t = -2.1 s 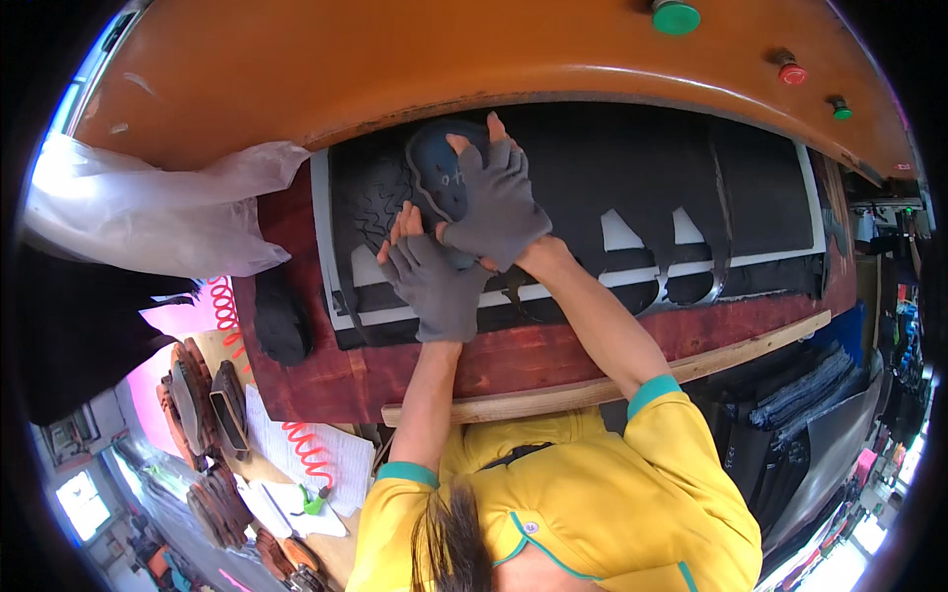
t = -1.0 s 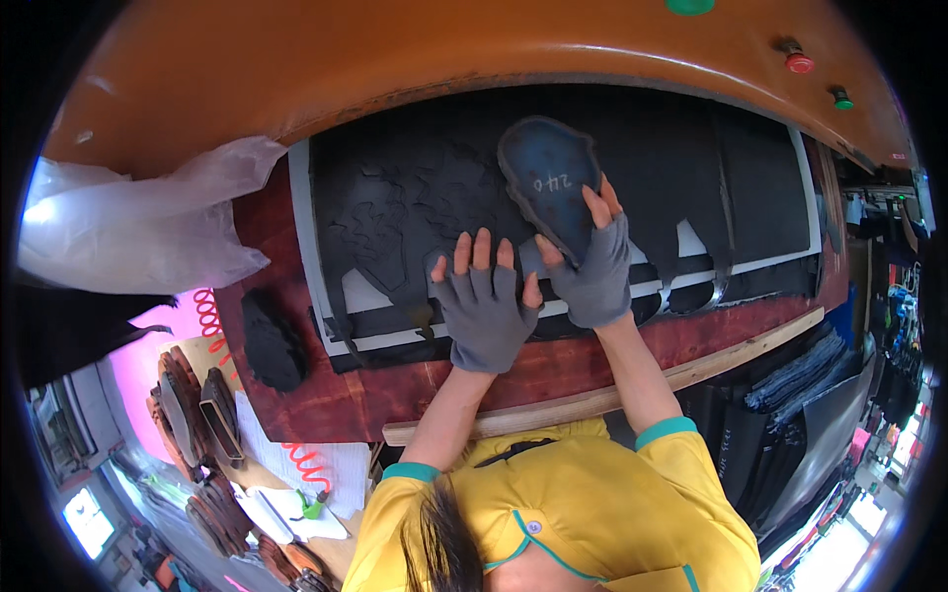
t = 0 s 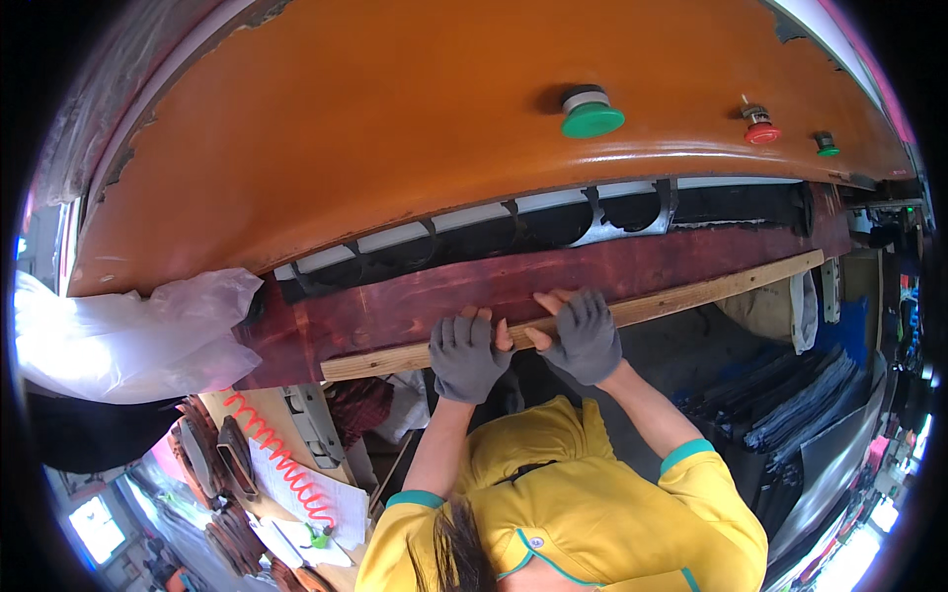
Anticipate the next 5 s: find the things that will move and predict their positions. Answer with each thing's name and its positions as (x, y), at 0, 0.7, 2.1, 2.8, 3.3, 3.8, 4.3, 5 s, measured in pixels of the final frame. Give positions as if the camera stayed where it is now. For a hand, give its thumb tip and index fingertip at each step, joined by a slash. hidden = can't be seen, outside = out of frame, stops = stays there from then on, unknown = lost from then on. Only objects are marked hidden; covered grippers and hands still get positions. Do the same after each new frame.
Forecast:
blue metal cutting die marked 240: hidden (481, 191) (588, 295) (572, 208) (572, 208) (572, 208) (572, 208) (649, 322)
black rubber sheet with cutouts: (474, 237) (474, 237) (493, 287) (508, 243) (508, 243) (508, 243) (508, 243) (525, 289)
red sliding press table with wooden handle: (526, 289) (532, 341) (557, 461) (557, 461) (587, 280) (556, 288) (573, 369) (605, 442)
left hand: (499, 322)/(485, 312) (510, 363)/(494, 375) (537, 381)/(518, 370) (566, 264)/(523, 218) (557, 293)/(527, 249) (524, 321)/(513, 325) (559, 370)/(536, 369) (588, 353)/(572, 356)
right hand: (527, 328)/(538, 297) (537, 360)/(550, 359) (584, 340)/(618, 300) (570, 276)/(632, 235) (551, 313)/(566, 310) (552, 308)/(567, 309) (580, 373)/(592, 364) (652, 348)/(632, 242)

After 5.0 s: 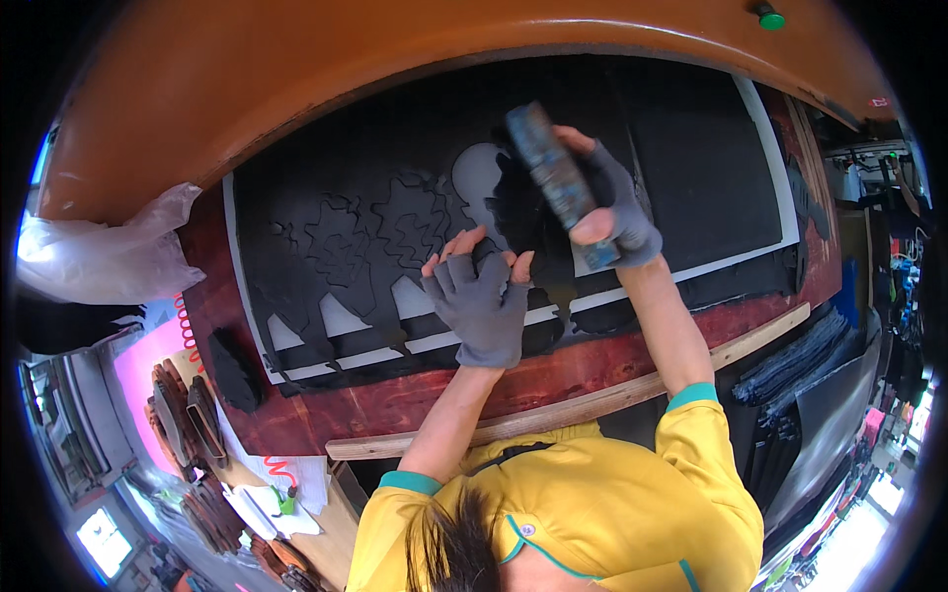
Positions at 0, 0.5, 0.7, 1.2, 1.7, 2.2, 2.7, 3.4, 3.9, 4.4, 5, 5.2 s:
blue metal cutting die marked 240: (560, 181) (592, 168) (594, 163) (580, 80) (580, 80) (580, 80) (580, 80) (593, 190) (611, 268) (655, 268) (712, 217) (714, 244)
black rubber sheet with cutouts: (444, 185) (454, 183) (446, 178) (453, 142) (453, 142) (453, 142) (453, 142) (450, 204) (459, 251) (470, 256) stops
red sliding press table with wooden handle: (555, 373) (555, 373) (555, 373) (555, 373) (511, 210) (506, 212) (504, 247) (538, 369) stops
left hand: (524, 258)/(506, 260) (533, 275)/(495, 247) (536, 282)/(508, 252) (502, 170)/(457, 131) (462, 96)/(379, 50) (472, 237)/(452, 221) (500, 297)/(483, 289) (510, 374)/(488, 358) (525, 458)/(488, 426) (643, 355)/(611, 307) (604, 319)/(608, 319) (612, 322)/(615, 320)
right hand: (582, 227)/(555, 133) (585, 217)/(613, 145) (591, 227)/(630, 181) (564, 127)/(622, 83) (527, 201)/(540, 195) (524, 195)/(545, 201) (548, 243)/(569, 254) (583, 227)/(582, 150) (594, 299)/(592, 223) (650, 283)/(637, 188) (690, 223)/(716, 162) (678, 281)/(697, 220)

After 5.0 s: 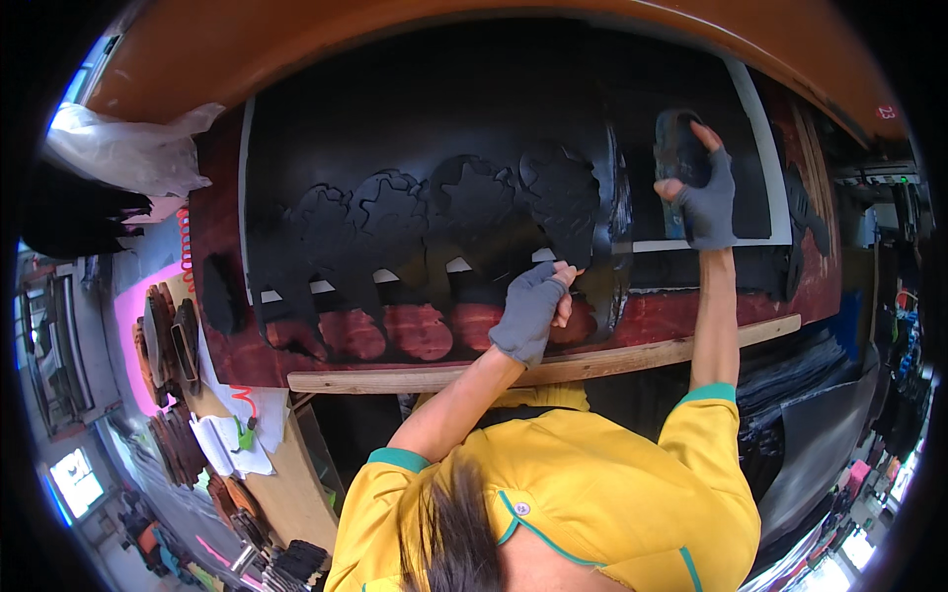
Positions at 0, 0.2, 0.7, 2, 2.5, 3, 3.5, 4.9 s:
blue metal cutting die marked 240: (678, 170) (687, 188) stops
black rubber sheet with cutouts: (437, 185) (438, 181) (437, 187) (430, 189) (434, 176) (418, 183) (432, 159) (444, 141)
bunch of black cut rubber sole pieces: (560, 192) (560, 192) (628, 73) (416, 201) (413, 204) (322, 113) (348, 210) (289, 219)
left hand: (565, 268)/(571, 271) (572, 270)/(578, 272) (504, 294)/(472, 274) (431, 301)/(423, 279) (441, 305)/(425, 279) (391, 321)/(365, 306) (383, 293)/(373, 275) (330, 302)/(305, 284)
right hand: (660, 181)/(690, 126) (645, 237)/(664, 174) (646, 68)/(647, 73) (431, 294)/(407, 255) (441, 275)/(412, 250) (359, 177)/(323, 166) (381, 270)/(349, 251) (296, 250)/(286, 228)

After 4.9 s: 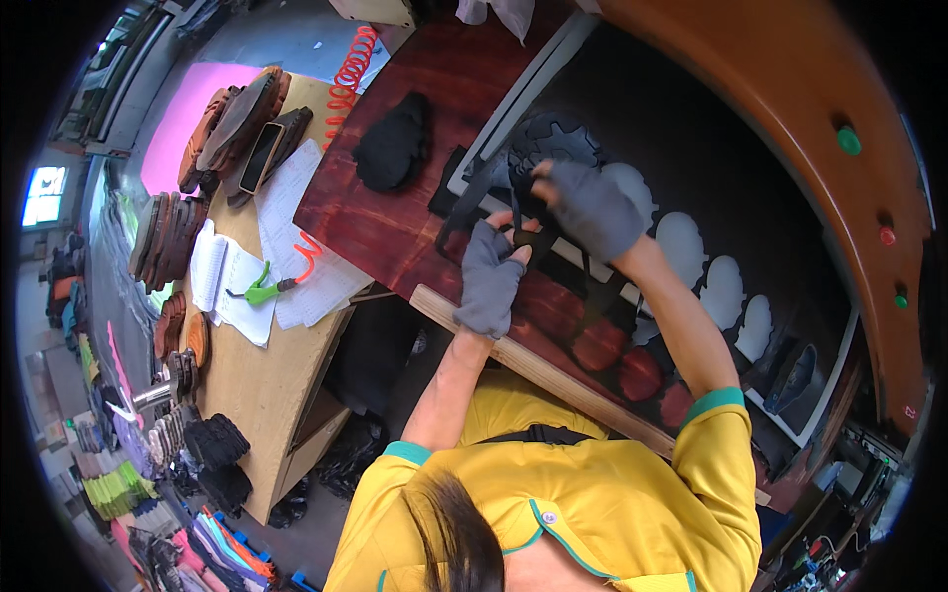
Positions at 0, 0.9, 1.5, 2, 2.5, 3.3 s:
black rubber sheet with cutouts: (652, 192) (639, 191) (639, 191) (639, 191) (673, 203) (638, 146)
bunch of black cut rubber sole pieces: (551, 151) (689, 251) (396, 154) (392, 143) hidden hidden
left hand: (526, 254)/(513, 216) (666, 263)/(690, 244) (366, 145)/(359, 141) (367, 152)/(327, 150) (434, 199)/(433, 195) (451, 175)/(433, 154)
right hand: (548, 186)/(552, 158) (739, 235)/(728, 216) (746, 229)/(731, 219) (730, 237)/(723, 228) (714, 390)/(725, 412) (696, 409)/(686, 406)

